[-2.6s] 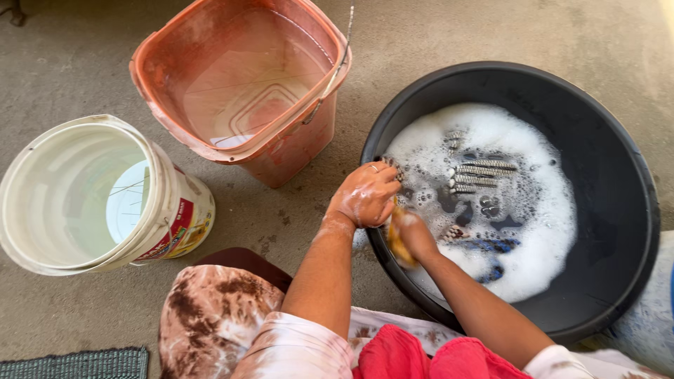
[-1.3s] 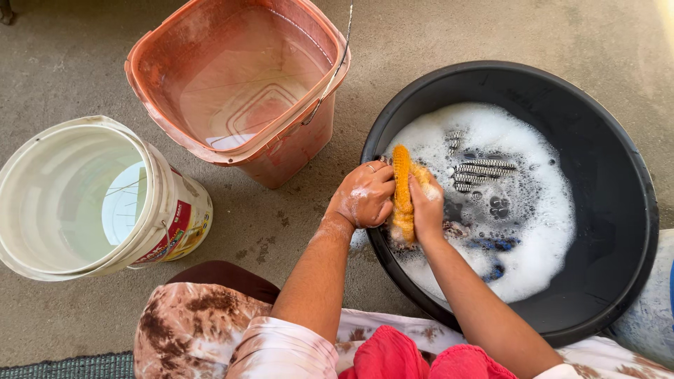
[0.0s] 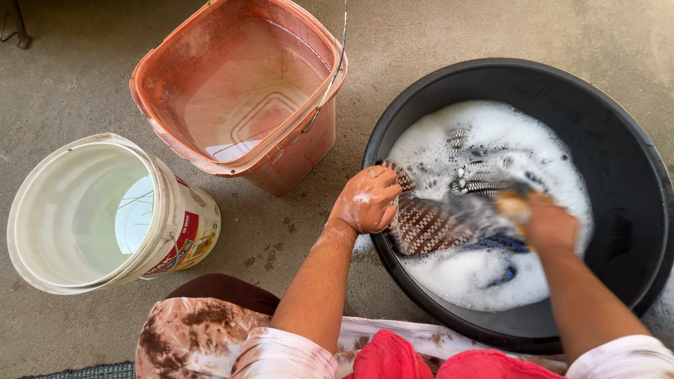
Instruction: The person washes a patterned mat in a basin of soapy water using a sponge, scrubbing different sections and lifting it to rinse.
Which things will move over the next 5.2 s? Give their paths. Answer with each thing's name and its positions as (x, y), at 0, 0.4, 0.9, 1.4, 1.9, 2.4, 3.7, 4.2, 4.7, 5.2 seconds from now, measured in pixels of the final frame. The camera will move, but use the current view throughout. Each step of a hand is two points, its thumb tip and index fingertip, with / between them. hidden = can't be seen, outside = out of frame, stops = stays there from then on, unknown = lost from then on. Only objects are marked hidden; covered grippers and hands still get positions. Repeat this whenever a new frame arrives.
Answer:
yellow-orange scrubbing sponge: (512, 207) (505, 226) (458, 284) (464, 191) (413, 206) (459, 180) (409, 236) (444, 182) (403, 189) (400, 231)
brown and white zigzag patterned mat: (421, 221) (424, 222) (423, 224) (420, 227) (404, 230) (426, 231) (397, 218) (418, 227) (398, 236) (397, 219)
right hand: (529, 219)/(532, 199) (504, 217)/(506, 200) (432, 264)/(420, 263) (489, 167)/(465, 168) (418, 202)/(421, 188) (465, 186)/(488, 153) (409, 231)/(407, 215) (451, 172)/(458, 155) (406, 174)/(409, 163) (409, 222)/(405, 207)

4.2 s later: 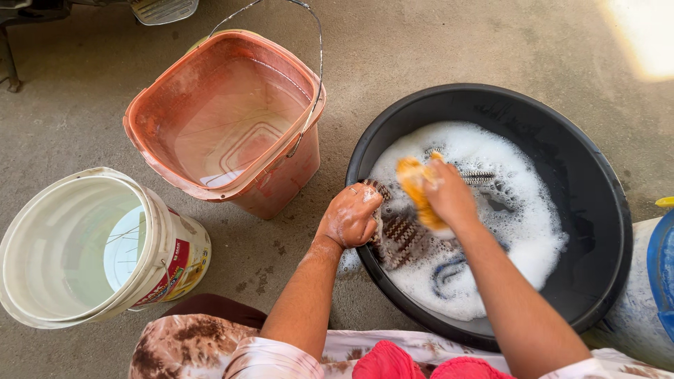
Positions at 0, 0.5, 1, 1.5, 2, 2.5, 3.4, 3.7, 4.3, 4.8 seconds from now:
yellow-orange scrubbing sponge: (418, 192) (382, 200) (384, 243) (420, 283) (383, 213) (381, 202) (405, 281) (453, 300) (506, 245) (506, 245)
brown and white zigzag patterned mat: (394, 232) (377, 242) (375, 226) (389, 234) (381, 251) (379, 240) (378, 232) (384, 241) (397, 243) (409, 248)
left hand: (369, 220)/(375, 205) (366, 219)/(374, 203) (367, 221)/(375, 204) (368, 221)/(376, 204) (369, 220)/(375, 201) (368, 220)/(376, 200) (366, 220)/(374, 203) (365, 219)/(374, 205) (383, 232)/(370, 215) (404, 241)/(404, 229)
right hand: (422, 182)/(428, 167) (382, 186)/(384, 177) (391, 233)/(387, 220) (410, 278)/(397, 269) (384, 194)/(398, 185) (380, 180)/(381, 178) (385, 261)/(389, 265) (434, 295)/(431, 290) (546, 273)/(529, 239) (542, 265)/(528, 235)

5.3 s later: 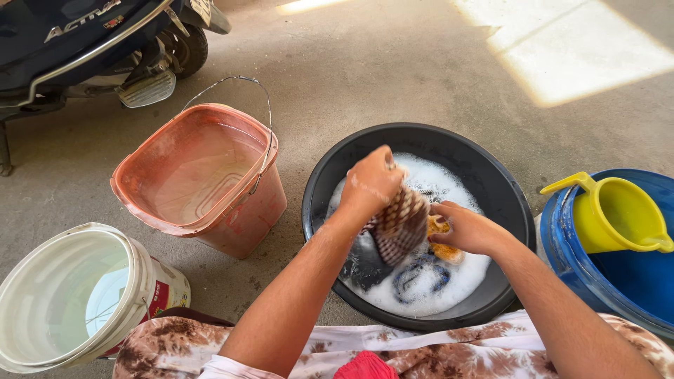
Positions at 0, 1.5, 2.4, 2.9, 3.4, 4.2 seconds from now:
brown and white zigzag patterned mat: (398, 223) (412, 217) (404, 203) (416, 223) (415, 228) (429, 193)
left hand: (401, 172)/(387, 165) (412, 247)/(398, 214) (388, 123)/(398, 122) (407, 155)/(404, 135) (352, 252)/(346, 223) (334, 164)/(335, 159)
right hand: (429, 240)/(425, 214) (430, 188)/(430, 190) (432, 215)/(420, 190) (429, 225)/(415, 221) (452, 182)/(433, 184) (526, 140)/(499, 144)

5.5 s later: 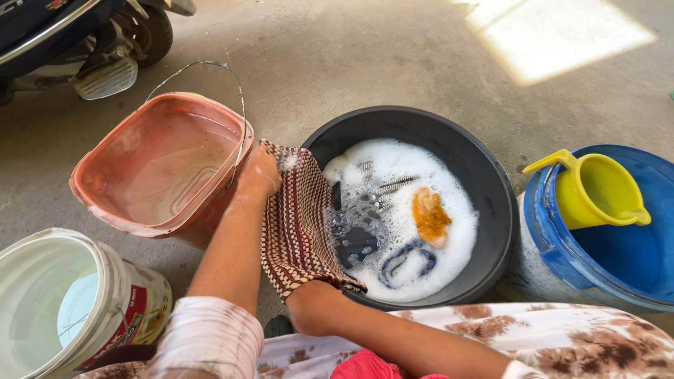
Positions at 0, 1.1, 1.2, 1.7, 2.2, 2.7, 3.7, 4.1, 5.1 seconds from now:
yellow-orange scrubbing sponge: (430, 216) (420, 205) (409, 213) (439, 209) (328, 228) (419, 214) (401, 219) (431, 280) (280, 168)
left hand: (269, 175)/(269, 162) (315, 244)/(282, 235) (320, 248)/(281, 237) (323, 260)/(278, 242) (325, 260)/(279, 245) (298, 229)/(249, 215) (292, 228)/(243, 216) (294, 228)/(244, 216) (329, 259)/(278, 238)
right hand: (296, 315)/(304, 316) (394, 211)/(383, 206) (412, 205)/(404, 195) (436, 230)/(452, 209) (333, 247)/(343, 216) (440, 230)/(435, 207) (428, 224)/(416, 215) (419, 240)/(422, 232) (306, 194)/(309, 148)

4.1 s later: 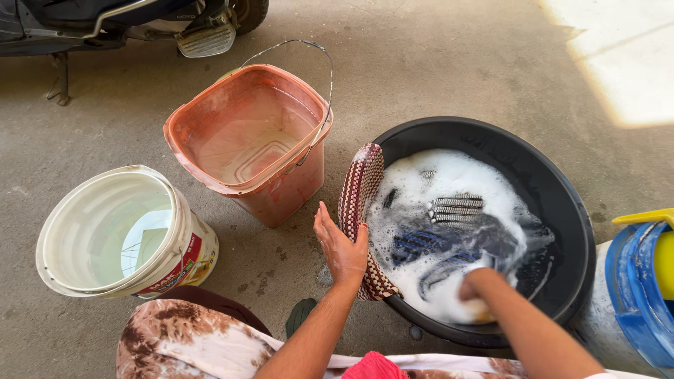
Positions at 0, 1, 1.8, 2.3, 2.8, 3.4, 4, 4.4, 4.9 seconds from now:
yellow-orange scrubbing sponge: (481, 311) (371, 164) (402, 260) (364, 207) (370, 169) (369, 202) (375, 239) (375, 149) (363, 217)
brown and white zigzag patterned mat: (360, 213) (355, 224) (362, 221) (360, 220) (370, 237) (370, 225) (363, 203) (360, 217) (362, 194)
left hand: (363, 225)/(319, 203) (386, 264)/(337, 231) (337, 202)/(326, 189) (346, 195)/(344, 181) (356, 207)/(346, 185) (349, 206)/(344, 189) (345, 207)/(345, 191) (349, 207)/(345, 192) (340, 210)/(343, 192)
right hand: (473, 265)/(477, 257) (379, 194)/(396, 149) (424, 276)/(400, 248) (366, 234)/(378, 207) (363, 179)/(380, 172) (367, 204)/(369, 196) (371, 256)/(376, 224) (366, 163)/(387, 149) (357, 227)/(358, 208)

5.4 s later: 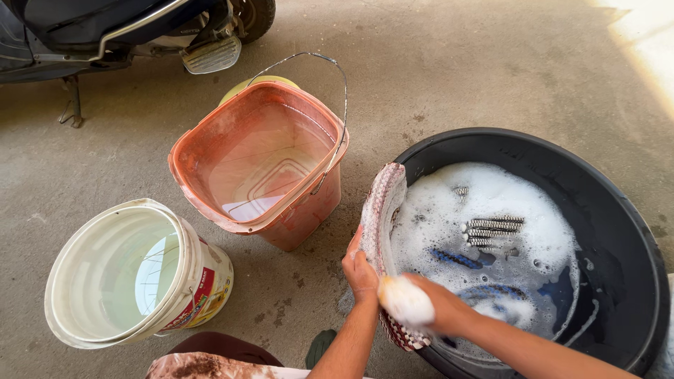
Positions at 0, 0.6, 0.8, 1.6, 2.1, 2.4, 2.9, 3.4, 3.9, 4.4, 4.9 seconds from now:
yellow-orange scrubbing sponge: (403, 301) (380, 171) (370, 187) (388, 275) (388, 173) (387, 187) (410, 300) (431, 323) (407, 293) (393, 206) (393, 217)
left hand: (361, 251)/(360, 227) (358, 253)/(358, 230) (357, 252)/(356, 232) (355, 255)/(360, 233) (356, 250)/(360, 232) (355, 251)/(361, 231) (356, 254)/(363, 234) (358, 250)/(359, 233) (372, 243)/(361, 233) stops
right hand: (405, 326)/(403, 277) (382, 181)/(388, 168) (371, 202)/(368, 186) (392, 294)/(397, 250) (383, 187)/(397, 166) (380, 195)/(391, 176) (404, 300)/(402, 294) (421, 328)/(414, 322) (399, 295)/(397, 281) (386, 208)/(393, 201) (391, 211)/(390, 214)

